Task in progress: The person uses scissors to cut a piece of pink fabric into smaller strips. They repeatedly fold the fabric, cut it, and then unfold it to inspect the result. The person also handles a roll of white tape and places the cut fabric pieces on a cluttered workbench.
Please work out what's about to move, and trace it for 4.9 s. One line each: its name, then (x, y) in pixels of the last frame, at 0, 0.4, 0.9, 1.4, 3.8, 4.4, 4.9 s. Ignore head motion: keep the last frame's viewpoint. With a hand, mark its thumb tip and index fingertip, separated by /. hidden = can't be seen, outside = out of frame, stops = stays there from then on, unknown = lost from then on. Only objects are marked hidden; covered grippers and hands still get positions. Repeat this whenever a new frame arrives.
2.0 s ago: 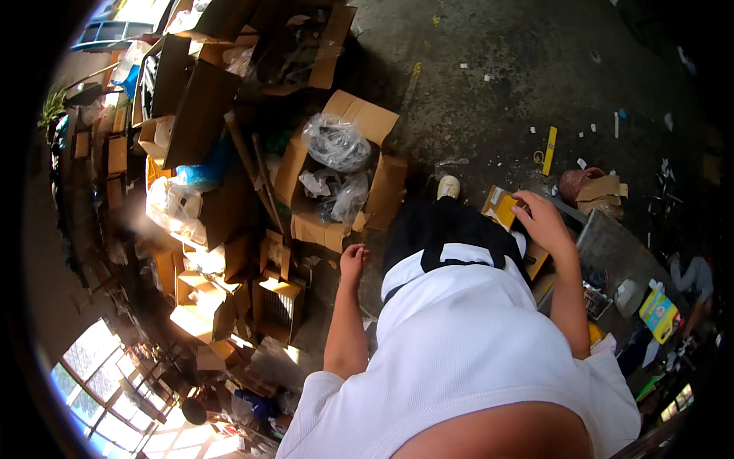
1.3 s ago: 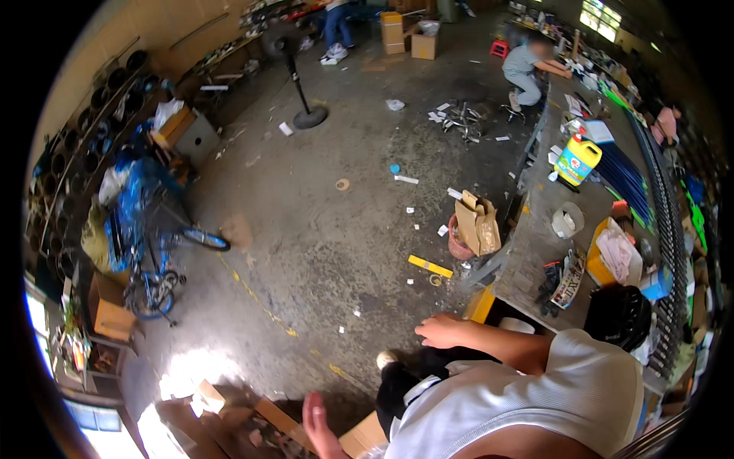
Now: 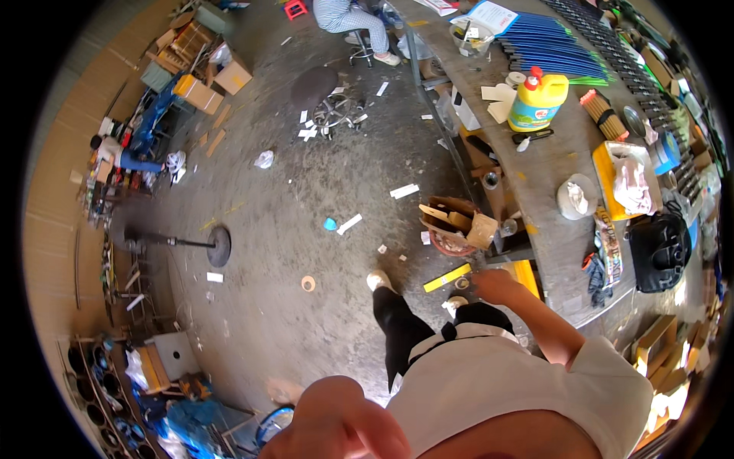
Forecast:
clear plastic tub of white pieces: (577, 196) (577, 196) (577, 196) (577, 196) (576, 197) (477, 188) (383, 289)
left hand: outside (205, 271)/(212, 238) (278, 170)/(289, 154) (331, 86)/(337, 77) (369, 101)/(377, 101) (370, 119)/(381, 120) (390, 158)/(405, 159)
right hand: (476, 292)/(476, 285) (407, 264)/(411, 259) (368, 216)/(379, 217) (401, 143)/(406, 144) (549, 209)/(561, 215) (451, 213)/(454, 222) (360, 293)/(359, 302)

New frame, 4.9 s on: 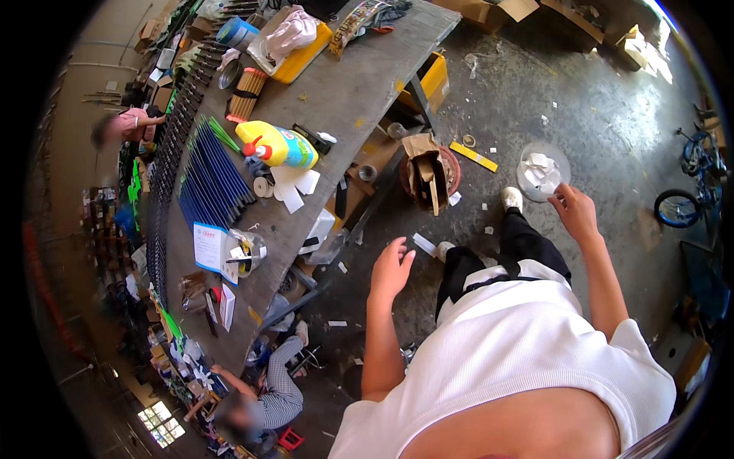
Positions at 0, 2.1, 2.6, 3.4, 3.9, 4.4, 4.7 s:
clear plastic tub of white pieces: (542, 171) outside outside outside outside outside outside
left hand: (411, 253)/(403, 239) outside outside outside outside outside outside
right hand: (553, 199)/(561, 195) outside outside outside outside outside outside

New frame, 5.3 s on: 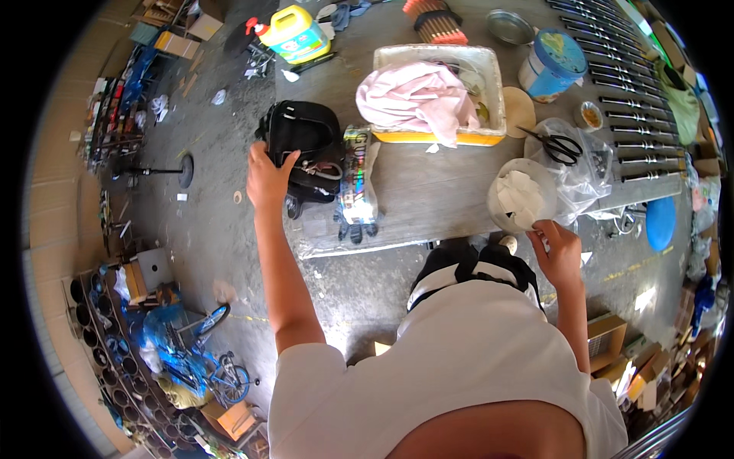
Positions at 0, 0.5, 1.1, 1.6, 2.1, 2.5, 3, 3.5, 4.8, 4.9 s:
clear plastic tub of white pieces: (522, 195) (544, 199) (550, 180) (520, 115) (483, 86) stops
yellow tray with pink cloth: (436, 95) (437, 94) (421, 135) (424, 143) stops
large translucent plastic bag: (570, 170) (570, 170) (570, 170) (570, 170) (570, 170) (570, 170) (570, 170) (558, 170) (506, 167) (506, 167)
small clear bag of metal parts: (600, 158) (600, 158) (600, 158) (600, 158) (600, 158) (600, 158) (600, 158) (595, 164) (570, 162) (575, 168)
left hand: (289, 154)/(265, 146) (447, 134)/(457, 121) (371, 164)/(379, 159) (354, 178)/(381, 155) (363, 264)/(368, 257) (365, 228)/(369, 219) (435, 225)/(444, 219) (514, 224)/(497, 204) (537, 205)/(530, 192) (552, 198)/(542, 184)
right hand: (534, 235)/(539, 230) (546, 240)/(552, 238) (547, 215)/(555, 212) (519, 139)/(529, 139) (494, 111)/(493, 99) (509, 175)/(505, 160) (608, 192)/(617, 190) (593, 169)/(596, 159) (563, 156)/(566, 153) (570, 160)/(576, 159)

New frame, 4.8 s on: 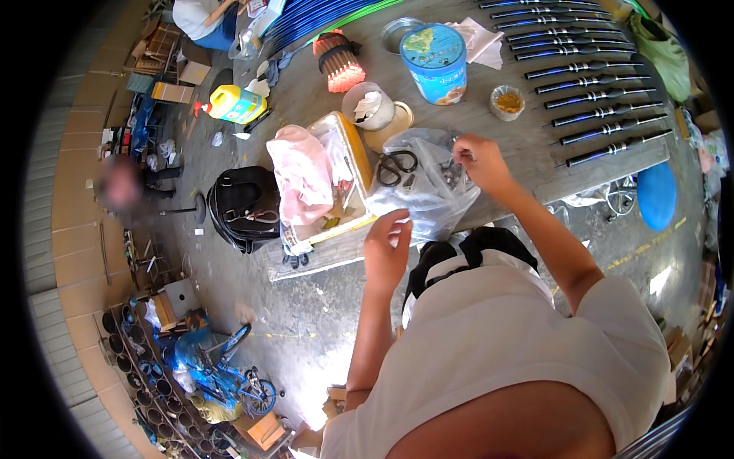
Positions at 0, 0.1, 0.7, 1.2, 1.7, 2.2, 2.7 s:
small clear bag of metal parts: (453, 170) (460, 175) (487, 186) (479, 182) (484, 180) (452, 166) (494, 173)
left hand: (411, 225)/(405, 212) (430, 214)/(421, 201) (473, 196)/(475, 199) (470, 192)/(469, 196) (469, 194)/(467, 198) (416, 175)/(416, 176) (392, 185)/(384, 180)
right hand: (460, 160)/(461, 157) (469, 163)/(473, 161) (500, 169)/(505, 171) (493, 197)/(491, 176) (511, 182)/(508, 178) (462, 186)/(461, 177) (498, 220)/(499, 215)

